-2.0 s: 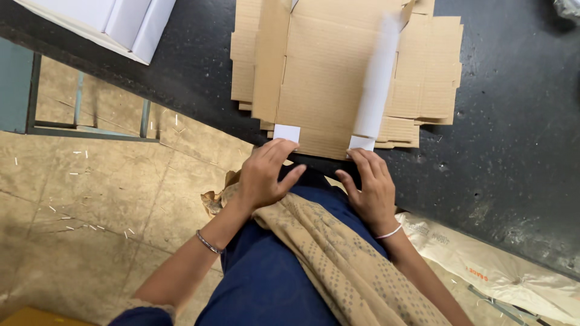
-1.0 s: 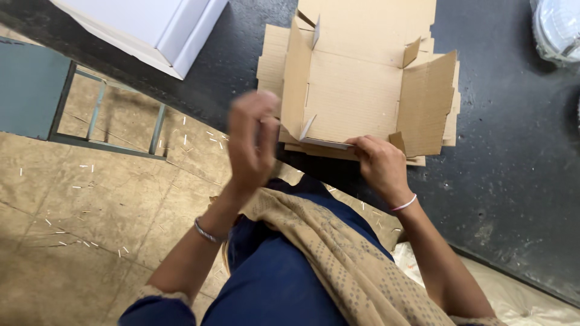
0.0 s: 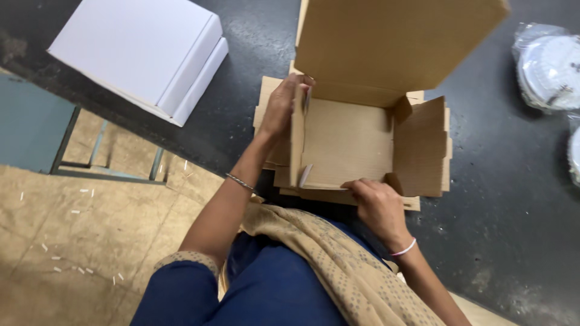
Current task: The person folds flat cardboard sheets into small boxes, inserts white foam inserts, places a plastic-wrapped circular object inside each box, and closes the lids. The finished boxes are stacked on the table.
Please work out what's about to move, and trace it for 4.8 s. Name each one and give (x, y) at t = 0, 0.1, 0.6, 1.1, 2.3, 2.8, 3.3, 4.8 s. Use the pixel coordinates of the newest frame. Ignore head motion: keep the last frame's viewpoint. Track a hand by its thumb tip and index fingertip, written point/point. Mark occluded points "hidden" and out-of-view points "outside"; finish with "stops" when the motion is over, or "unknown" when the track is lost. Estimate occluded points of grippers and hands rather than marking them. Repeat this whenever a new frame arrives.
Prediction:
white and brown cardboard folding box: (349, 136) (350, 133) (359, 127) (364, 129) (381, 106) (384, 105) (369, 119) (356, 116)
left hand: (291, 74)/(310, 84) (296, 77)/(303, 79) (317, 106)/(310, 89) (331, 108)/(307, 84) (356, 153)/(357, 145) (355, 152)/(353, 146) (323, 105)/(329, 105) (340, 174)/(344, 162)
right hand: (354, 193)/(346, 187) (359, 188)/(349, 182) (358, 184)/(321, 166) (348, 182)/(356, 178) (358, 161)/(366, 151) (362, 159)/(367, 156) (344, 177)/(345, 159) (416, 170)/(396, 162)

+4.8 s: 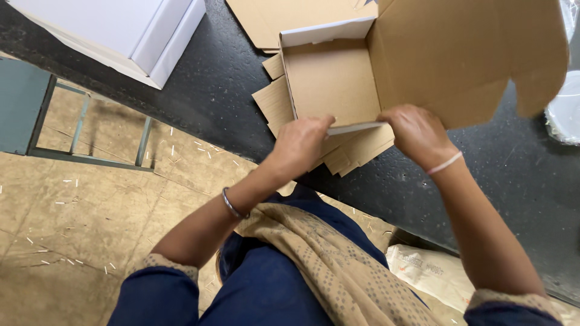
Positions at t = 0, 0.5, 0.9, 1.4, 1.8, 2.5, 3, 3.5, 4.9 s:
white and brown cardboard folding box: (340, 80) (334, 71) (335, 75) (333, 77) (322, 77) (330, 73) (341, 72) (340, 61) (340, 75)
plastic-wrapped white round object: (571, 16) (571, 16) (571, 16) (571, 16) (571, 16) (538, 23) (477, 73) (336, 57) hidden
left hand: (325, 135)/(329, 123) (316, 115)/(323, 96) (339, 132)/(334, 123) (345, 130)/(337, 128) (367, 140)/(359, 96) (340, 146)/(337, 116) (297, 102)/(291, 83) (263, 95)/(258, 81) (280, 64)/(293, 59)
right hand: (400, 127)/(380, 121) (382, 99)/(360, 93) (373, 126)/(359, 114) (346, 132)/(352, 123) (377, 107)/(389, 83) (504, 61)/(519, 44) (535, 62)/(518, 42) (331, 108)/(334, 77) (407, 88)/(394, 78)

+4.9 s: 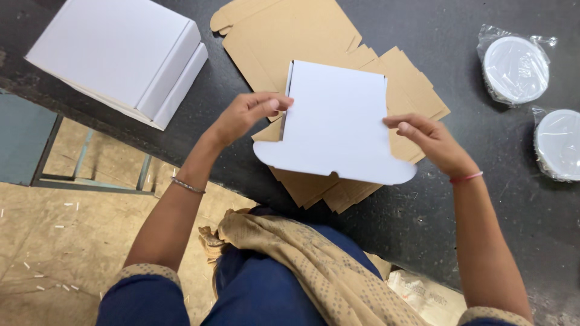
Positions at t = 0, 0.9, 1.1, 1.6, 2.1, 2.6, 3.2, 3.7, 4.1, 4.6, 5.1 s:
white and brown cardboard folding box: (335, 118) (346, 116) (353, 77) (356, 69) (357, 66) (357, 65) (358, 67) (357, 67) (358, 63) (356, 71) (360, 90)
left hand: (278, 109)/(290, 103) (292, 122)/(272, 75) (309, 49)/(278, 1) (303, 2)/(299, 3) outside outside/(304, 6) (302, 64)/outside (291, 61)/(297, 36) (295, 54)/(298, 43) (314, 65)/(298, 23) (329, 98)/(317, 54)
right hand: (400, 130)/(388, 119) (405, 136)/(409, 104) (419, 71)/(436, 44) (447, 47)/(444, 34) (438, 45)/(439, 28) (434, 52)/(440, 32) (413, 92)/(447, 32) (415, 88)/(429, 70) (419, 80)/(422, 70) (388, 100)/(400, 102) (407, 97)/(408, 100)

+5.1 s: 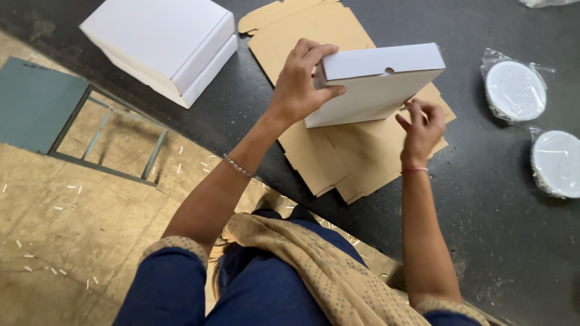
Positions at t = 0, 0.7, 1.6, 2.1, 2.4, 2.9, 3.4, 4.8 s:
white and brown cardboard folding box: (373, 83) (362, 84) (347, 59) (181, 11) (180, 8) (156, 12) (148, 21) (195, 46)
die-cut cardboard box sheet: (358, 136) (358, 136) (358, 136) (358, 136) (358, 136) (358, 136) (358, 136) (378, 134)
left hand: (344, 92)/(338, 50) (323, 108)/(314, 105) (235, 165)/(221, 142) (195, 116)/(175, 104) (198, 85)/(139, 68) (205, 71)/(144, 61) (192, 76)/(133, 64) (296, 148)/(304, 140)
right hand: (414, 103)/(414, 106) (375, 95)/(392, 38) (374, 76)/(390, 33) (203, 88)/(191, 36) outside outside/(242, 9) outside (435, 158)/(428, 150)

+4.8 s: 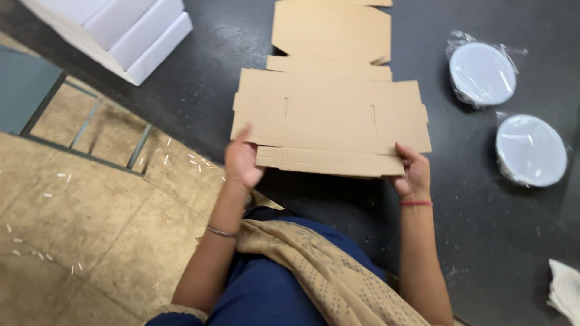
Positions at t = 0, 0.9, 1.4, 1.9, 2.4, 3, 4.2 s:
die-cut cardboard box sheet: (330, 113) (337, 111) (343, 119) (337, 139) (329, 140) stops
flat brown cardboard sheet: (330, 122) (266, 100) stops
left hand: (249, 127)/(261, 121) (339, 169)/(326, 131) (309, 98)/(303, 94) (308, 109)/(285, 87) (307, 118)/(299, 97) (303, 88)/(298, 94) (281, 204)/(278, 192)
right hand: (400, 143)/(395, 136) (334, 154)/(362, 127) (395, 110)/(385, 107) (371, 121)/(394, 109) (354, 127)/(363, 109) (373, 98)/(368, 108) (361, 216)/(364, 207)

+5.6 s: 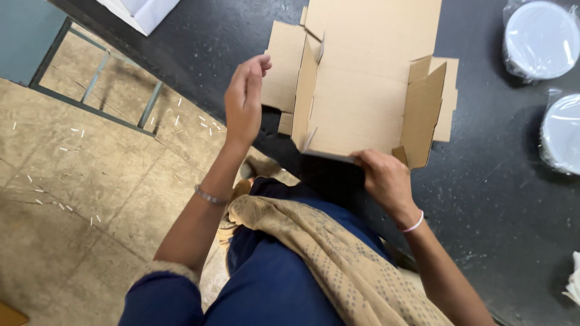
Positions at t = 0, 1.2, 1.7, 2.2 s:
die-cut cardboard box sheet: (358, 100) (356, 139) stops
left hand: (260, 69)/(272, 60) (287, 70)/(314, 77) (283, 72)/(312, 78) (281, 76)/(313, 85)
right hand: (361, 162)/(355, 158) (443, 139)/(446, 126) (425, 92)/(421, 98) (422, 109)/(416, 105)

